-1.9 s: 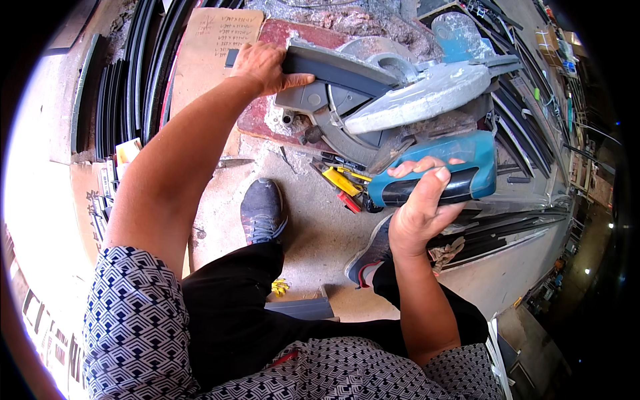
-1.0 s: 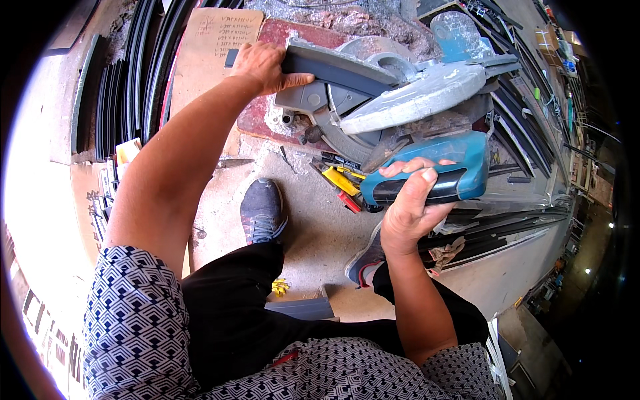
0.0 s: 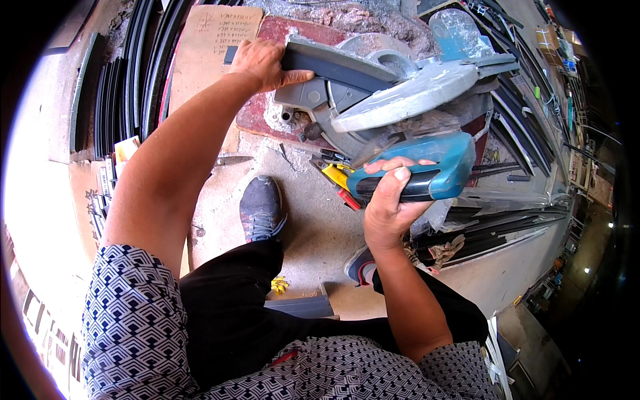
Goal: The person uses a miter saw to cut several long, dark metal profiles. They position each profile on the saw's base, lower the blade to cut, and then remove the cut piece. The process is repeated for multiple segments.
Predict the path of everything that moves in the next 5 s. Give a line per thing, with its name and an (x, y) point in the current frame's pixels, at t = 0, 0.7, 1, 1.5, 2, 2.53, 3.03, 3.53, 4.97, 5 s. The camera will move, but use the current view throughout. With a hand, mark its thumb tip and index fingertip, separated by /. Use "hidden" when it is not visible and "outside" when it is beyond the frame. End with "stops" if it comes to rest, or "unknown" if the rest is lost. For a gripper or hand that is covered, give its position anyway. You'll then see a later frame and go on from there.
dark grey metal profile: (317, 64) (317, 64) (320, 64) (315, 69) (312, 81) (309, 87) (307, 90) (308, 94) (297, 101) (297, 101)
miter saw head with teal handle: (424, 123) (483, 109) (508, 94) (510, 87) (513, 89) (517, 95) stops
left hand: (313, 82)/(278, 56) (315, 81)/(281, 56) (317, 79)/(286, 54) (307, 82)/(277, 61) (278, 95)/(245, 84) (274, 102)/(247, 87) (273, 106)/(246, 89) (276, 106)/(247, 93) (268, 115)/(235, 103) (268, 115)/(235, 103)
right hand: (396, 168)/(419, 156) (542, 145)/(525, 135) (580, 118)/(563, 113) (578, 107)/(565, 102) (577, 104)/(558, 95) (583, 102)/(574, 100) (583, 103)/(576, 101) (588, 107)/(575, 104) (390, 91)/(392, 97) (390, 91)/(392, 96)

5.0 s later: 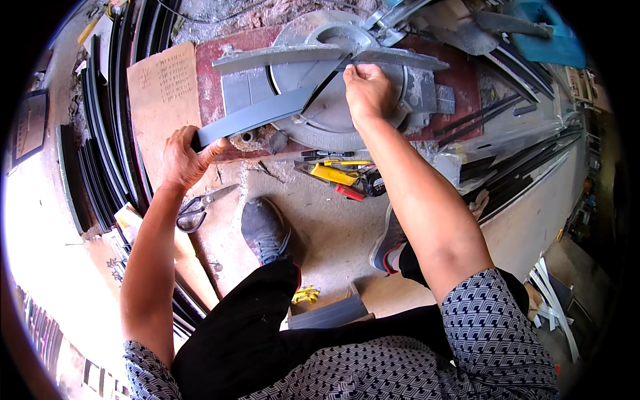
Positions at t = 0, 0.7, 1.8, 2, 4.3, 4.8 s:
dark grey metal profile: (253, 116) (252, 119) (259, 119) (259, 120) (267, 111) (270, 107)
small dark metal offcut: (349, 67) (348, 66) (382, 133) (407, 146) hidden hidden
left hand: (228, 144)/(197, 142) (228, 147)/(199, 145) (232, 147)/(204, 144) (228, 149)/(205, 142) (237, 143)/(208, 126) (238, 135)/(213, 119)
right hand: (346, 66)/(352, 71) (343, 69)/(352, 73) (380, 135)/(389, 130) (409, 149)/(414, 144) unknown

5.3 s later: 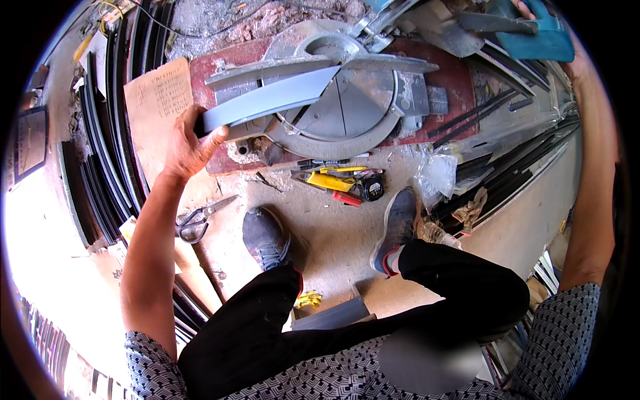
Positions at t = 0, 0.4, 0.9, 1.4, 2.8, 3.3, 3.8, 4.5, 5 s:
dark grey metal profile: (265, 99) (253, 108) (251, 113) (255, 116) (257, 86) (258, 87) (254, 88) (251, 89) (248, 91)
miter saw head with teal handle: (469, 20) (468, 19) (465, 18) (464, 18) hidden hidden hidden (467, 35) (436, 58)
left hand: (231, 131)/(206, 119) (219, 143)/(202, 132) (218, 146)/(200, 131) (218, 148)/(197, 130) (240, 108)/(210, 99) (240, 108)/(208, 101) (240, 106)/(208, 100) (243, 107)/(213, 94) (242, 106)/(213, 94)

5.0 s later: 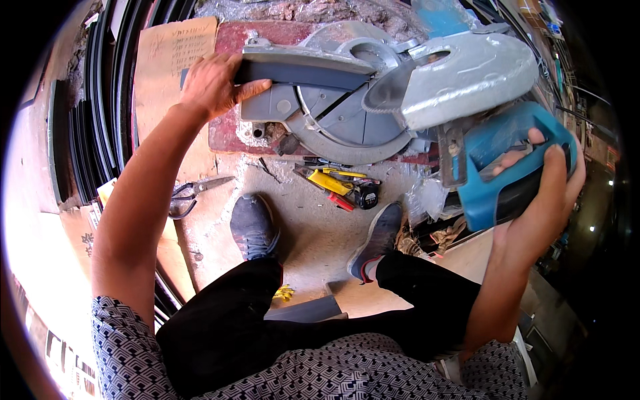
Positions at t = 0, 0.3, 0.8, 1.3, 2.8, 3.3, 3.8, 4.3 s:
miter saw head with teal handle: (482, 110) (459, 113) (438, 120) (424, 125) (408, 126) (407, 127) (423, 124) (425, 125)
right hand: (552, 147)/(559, 129) (528, 165)/(545, 146) (499, 182)/(531, 162) (473, 187)/(518, 171) (442, 192)/(501, 181) (441, 193)/(503, 180) (474, 185)/(520, 168) (476, 187)/(523, 166)

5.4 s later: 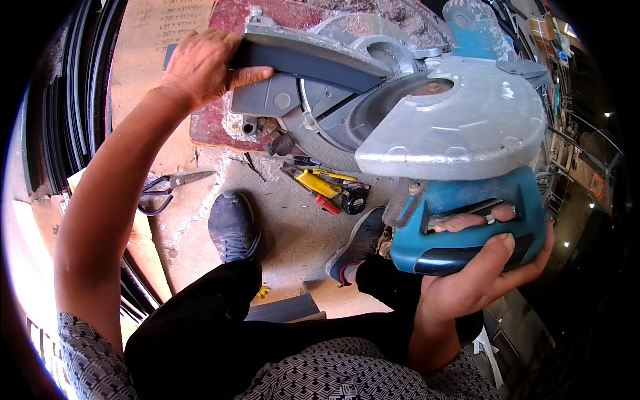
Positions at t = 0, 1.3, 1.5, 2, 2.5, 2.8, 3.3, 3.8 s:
miter saw head with teal handle: (460, 155) (443, 155) (441, 155) (440, 155) (438, 154) (437, 154) (436, 154) (452, 153)
right hand: (504, 234)/(542, 212) (480, 234)/(529, 219) (478, 233)/(528, 220) (472, 233)/(523, 218) (468, 235)/(518, 218) (462, 232)/(515, 219) (455, 232)/(510, 226) (429, 226)/(494, 229)

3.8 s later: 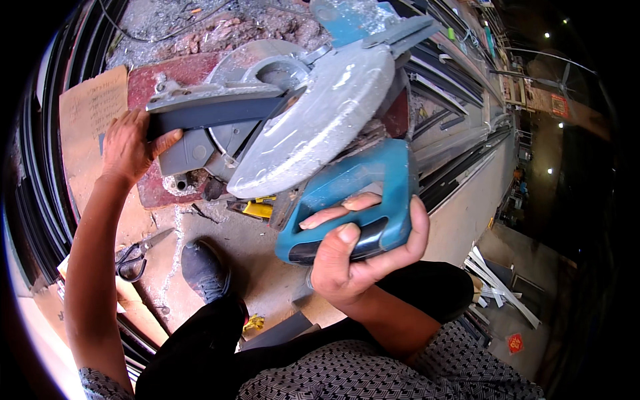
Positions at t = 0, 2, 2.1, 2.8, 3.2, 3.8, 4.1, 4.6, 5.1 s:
dark grey metal profile: (194, 115) (199, 126) (195, 128) (188, 176) (103, 163) (119, 209) (128, 201) stops
miter saw head with teal handle: (338, 145) (436, 61) (436, 59) (426, 53) (425, 50) (429, 46) (429, 45) (426, 38) (431, 53)
left hand: (180, 134)/(146, 128) (161, 169)/(133, 158) (158, 175)/(131, 162) (151, 233)/(124, 204) (134, 228)/(139, 202) (118, 198)/(151, 198) (137, 194)/(153, 198) (156, 209)/(148, 205) (124, 214)/(117, 191)
right hand: (340, 221)/(414, 198) (514, 48)/(500, 49) (513, 48)/(501, 50) (508, 42)/(493, 43) (504, 41)/(490, 42) (505, 42)/(489, 41) (505, 42)/(491, 40) (505, 42)/(494, 33) (508, 37)/(494, 35)

